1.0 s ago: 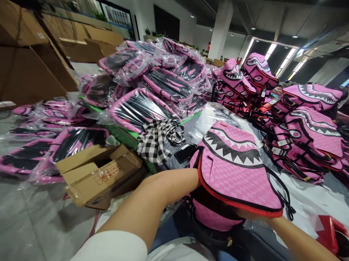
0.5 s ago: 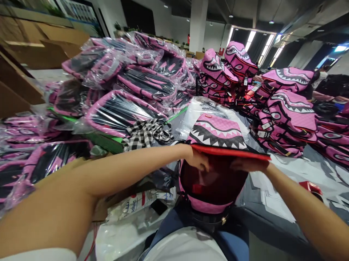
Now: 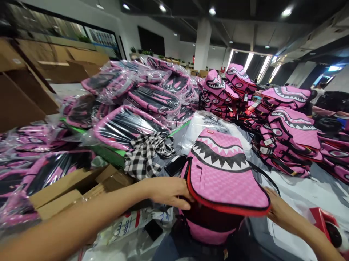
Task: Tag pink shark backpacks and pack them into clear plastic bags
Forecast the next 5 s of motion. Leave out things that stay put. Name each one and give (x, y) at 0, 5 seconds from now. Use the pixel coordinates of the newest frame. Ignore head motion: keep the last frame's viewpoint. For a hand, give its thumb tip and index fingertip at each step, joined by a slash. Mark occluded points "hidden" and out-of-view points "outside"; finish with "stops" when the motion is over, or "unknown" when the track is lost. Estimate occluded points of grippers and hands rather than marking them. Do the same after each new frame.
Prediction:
pink shark backpack: (222, 178) (230, 177)
right hand: (256, 205)/(254, 198) (255, 232)/(251, 225)

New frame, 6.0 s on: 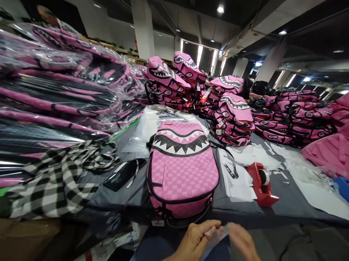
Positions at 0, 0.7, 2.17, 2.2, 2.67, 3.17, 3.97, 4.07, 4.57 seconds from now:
white tissue paper sheet: (216, 242) (173, 239) (188, 222) (188, 222) (191, 223) (190, 220) (184, 208) (178, 213) (185, 225)
left hand: (214, 229)/(224, 223) (163, 210)/(158, 209) (177, 233)/(185, 227) (176, 233)/(185, 226) (180, 230)/(182, 226) (160, 218)/(165, 220) (162, 206)/(172, 203) (157, 209)/(171, 202) (168, 237)/(171, 224)
right hand: (220, 260)/(221, 230) (198, 221)/(194, 218) (209, 216)/(201, 212) (209, 216)/(201, 213) (208, 213)/(207, 216) (207, 208)/(205, 205) (200, 207)/(197, 206) (199, 215)/(193, 214) (204, 221)/(197, 217)

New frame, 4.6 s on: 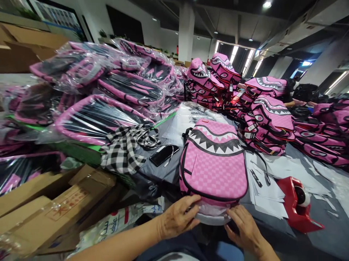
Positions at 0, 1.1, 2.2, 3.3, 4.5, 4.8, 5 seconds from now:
white tissue paper sheet: (212, 215) (213, 221) (224, 221) (231, 224) (230, 218) stops
left hand: (197, 219)/(199, 209) (199, 218)/(203, 218) (209, 231)/(207, 231) (240, 227)/(223, 233) unknown
right hand: (229, 218)/(223, 212) (228, 217)/(232, 222) (241, 215)/(237, 220) (232, 223)/(229, 210) (330, 223)/(325, 220) (310, 211)/(310, 221) (316, 211)/(317, 221)

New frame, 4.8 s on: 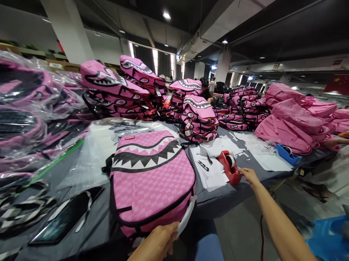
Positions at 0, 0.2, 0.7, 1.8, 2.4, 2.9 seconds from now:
white tissue paper sheet: (186, 216) (184, 217) (184, 221) (186, 219) (185, 220) (179, 228)
left hand: (179, 231)/(180, 239) (179, 230)/(181, 221) (183, 240)/(188, 229) (181, 232)/(186, 238) (179, 236)/(182, 233) (148, 260)/(160, 244)
right hand: (236, 165)/(238, 172) (238, 163)/(240, 169) (215, 193)/(216, 204) (173, 233)/(172, 237) (188, 232)/(189, 239) (202, 199)/(203, 193)

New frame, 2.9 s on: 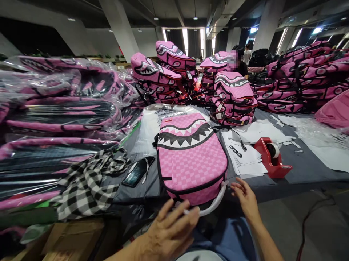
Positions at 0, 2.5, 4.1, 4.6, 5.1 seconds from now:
white tissue paper sheet: hidden (245, 162) (204, 209) (199, 205) (200, 204)
left hand: (186, 221)/(195, 213) (225, 221)/(228, 203) (210, 236)/(211, 213) (194, 213)/(190, 204) (195, 202)/(195, 200)
right hand: (234, 185)/(235, 179) (252, 159)/(253, 162) (207, 193)/(213, 200) (200, 201)/(201, 201) (205, 197)/(202, 195)

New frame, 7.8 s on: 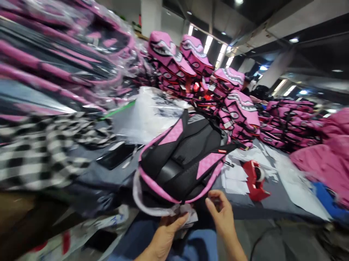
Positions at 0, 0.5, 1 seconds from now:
right hand: (211, 197)/(212, 194) (266, 183)/(267, 190) (255, 191)/(254, 205)

